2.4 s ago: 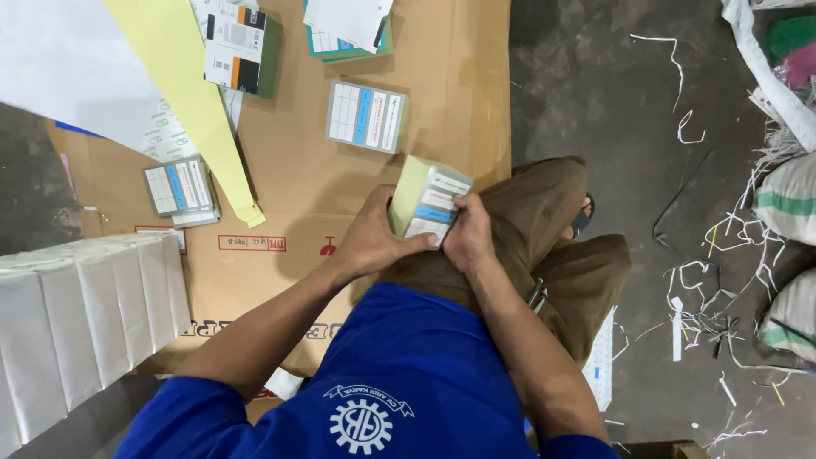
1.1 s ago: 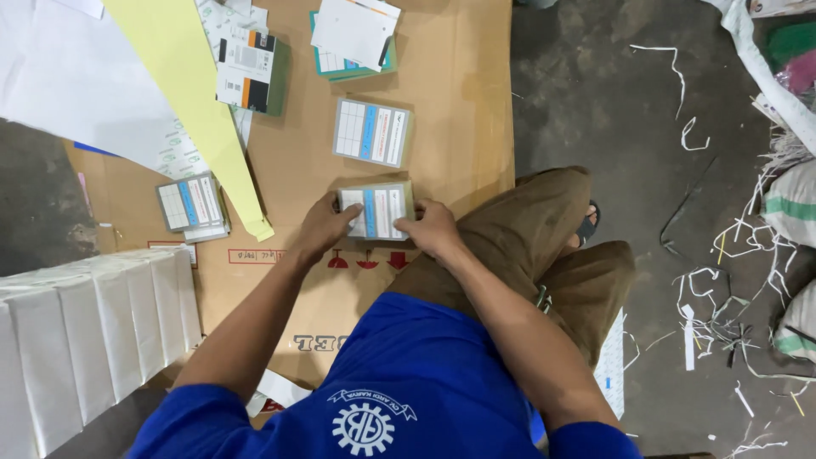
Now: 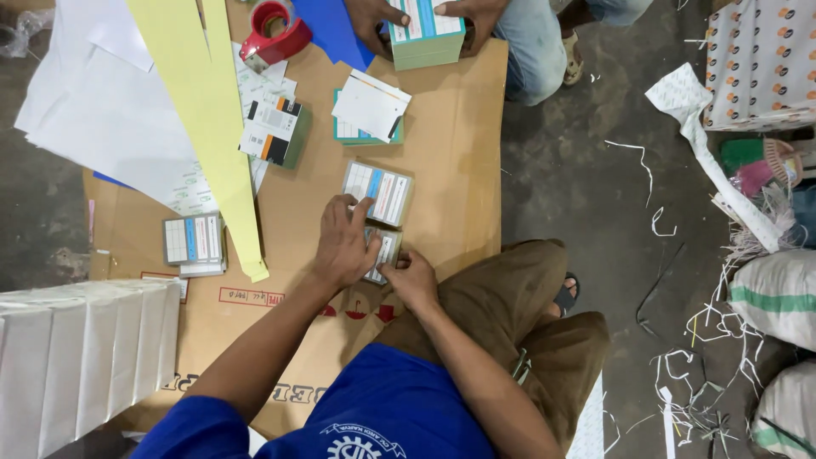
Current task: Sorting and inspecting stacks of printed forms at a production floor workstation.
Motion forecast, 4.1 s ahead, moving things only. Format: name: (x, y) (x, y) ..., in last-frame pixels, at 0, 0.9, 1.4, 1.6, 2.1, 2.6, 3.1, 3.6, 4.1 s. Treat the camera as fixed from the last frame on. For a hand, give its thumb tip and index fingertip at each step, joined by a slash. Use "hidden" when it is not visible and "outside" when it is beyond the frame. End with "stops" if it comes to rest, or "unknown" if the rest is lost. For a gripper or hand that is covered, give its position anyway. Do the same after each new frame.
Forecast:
thick stack of gray and blue printed forms: (380, 252) (374, 253) (370, 254) (364, 256) (365, 258) (369, 271) (414, 259) (413, 262) (431, 259)
left hand: (375, 234)/(365, 199) (359, 266)/(363, 240) (348, 249)/(334, 221) (345, 254)/(340, 241) (343, 256)/(343, 250) (346, 255)/(351, 260) (364, 226)/(394, 230) (376, 223)/(412, 238) (401, 216)/(436, 236)
right hand: (382, 267)/(393, 260) (383, 269)/(394, 261) (385, 269)/(395, 259) (381, 270)/(392, 261) (381, 273)/(393, 263) (385, 280)/(398, 266) (439, 275)/(442, 263) (436, 276)/(447, 262) (446, 280)/(469, 257)

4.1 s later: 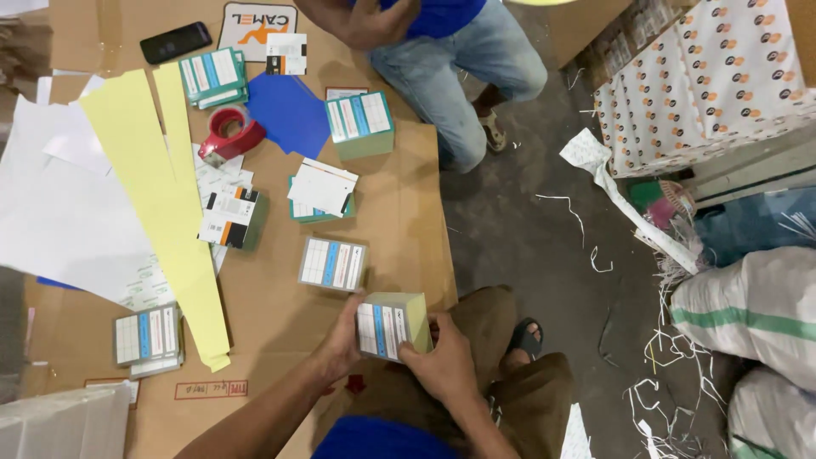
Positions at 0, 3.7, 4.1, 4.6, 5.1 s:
thick stack of gray and blue printed forms: (390, 326) (421, 333) (418, 358) (414, 359) (421, 347)
right hand: (405, 343)/(424, 318) (418, 376)/(414, 341) (437, 380)/(436, 352) (436, 364)/(439, 343) (445, 355)/(446, 337)

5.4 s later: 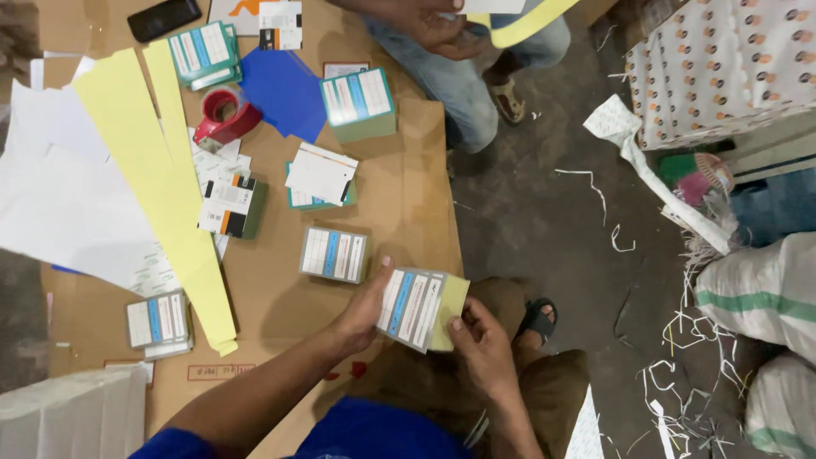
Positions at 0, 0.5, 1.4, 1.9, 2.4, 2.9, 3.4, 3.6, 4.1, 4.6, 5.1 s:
thick stack of gray and blue printed forms: (422, 309) (432, 317) (432, 319) (379, 322) (360, 306) (360, 306) (364, 304) (366, 302) (370, 293) (342, 290) (351, 287)
left hand: (388, 261)/(418, 285) (396, 265)/(429, 286) (392, 262)/(434, 285) (340, 290)/(356, 298) (344, 307)/(344, 300) (346, 310)/(325, 296) (387, 339)/(373, 273) (381, 330)/(376, 267) (380, 330)/(358, 270) (372, 298)/(311, 286) (369, 300)/(315, 284)
right hand: (450, 319)/(446, 301) (447, 325)/(447, 301) (438, 330)/(444, 301) (395, 316)/(400, 299) (374, 302)/(385, 277) (393, 307)/(402, 284) (412, 305)/(416, 282) stops

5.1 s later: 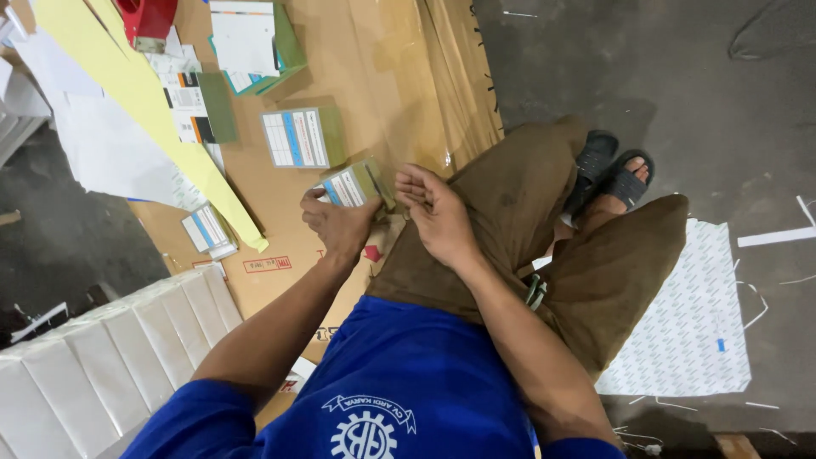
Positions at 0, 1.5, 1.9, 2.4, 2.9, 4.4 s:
thick stack of gray and blue printed forms: (353, 189) (330, 235) (338, 231) (355, 231) (407, 226) (438, 259)
left hand: (376, 199)/(316, 194) (335, 251)/(322, 219) (351, 252)/(326, 217) (380, 261)/(332, 219) (374, 217)/(362, 198) (389, 182)/(428, 207)
right hand: (413, 204)/(405, 170) (350, 262)/(341, 235) (349, 249)/(352, 235) (356, 251)/(364, 217) (423, 228)/(425, 204) (452, 275)/(456, 238)

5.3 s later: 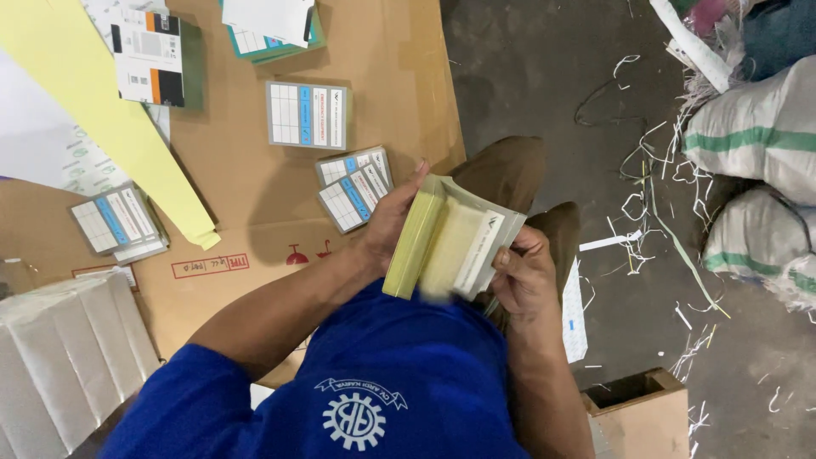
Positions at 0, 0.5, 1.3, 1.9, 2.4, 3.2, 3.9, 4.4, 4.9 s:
thick stack of gray and blue printed forms: (449, 240) (449, 245) (421, 239) (417, 238) (414, 236) (427, 212) (471, 227) (481, 238) (487, 240)
left hand: (422, 164)/(456, 195) (426, 169)/(457, 202) (382, 186)/(424, 198) (381, 187)/(426, 194) (389, 183)/(434, 199) (378, 171)/(399, 190) (457, 233)/(467, 209) (440, 227)/(458, 229) (435, 225)/(450, 237)
right hand: (505, 254)/(491, 231) (504, 259)/(488, 233) (486, 218)/(468, 217) (482, 216)/(474, 223) (483, 218)/(472, 226) (447, 215)/(458, 200) (518, 211)/(492, 203) (513, 223)/(486, 206) (498, 228)/(482, 212)

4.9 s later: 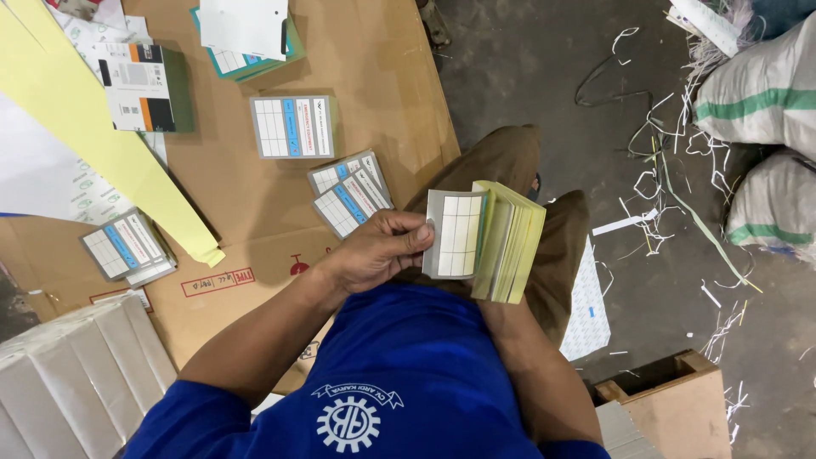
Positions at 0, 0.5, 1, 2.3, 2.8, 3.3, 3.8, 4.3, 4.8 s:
thick stack of gray and blue printed forms: (485, 238) (476, 223) (479, 219) (471, 218) (462, 177) (359, 198) (354, 199) (342, 202) (342, 202)
thin stack of gray and blue printed forms: (351, 193) (351, 193) (348, 198) (350, 212) (356, 242) (305, 275) (331, 258) (373, 261) (407, 227)
left hand: (425, 229)/(442, 239) (422, 239)/(429, 238) (367, 217)/(352, 166) (357, 217)/(350, 172) (367, 243)/(368, 221) (322, 282)/(305, 249) (343, 265)/(333, 223) (377, 261)/(370, 185) (425, 313)/(398, 187)
right hand: (497, 224)/(480, 209) (514, 211)/(496, 206) (518, 211)/(501, 205) (507, 212)/(492, 202) (487, 173)/(482, 164) (365, 183)/(379, 173) (375, 181)/(393, 157) (407, 231)/(400, 208) (436, 231)/(419, 218)

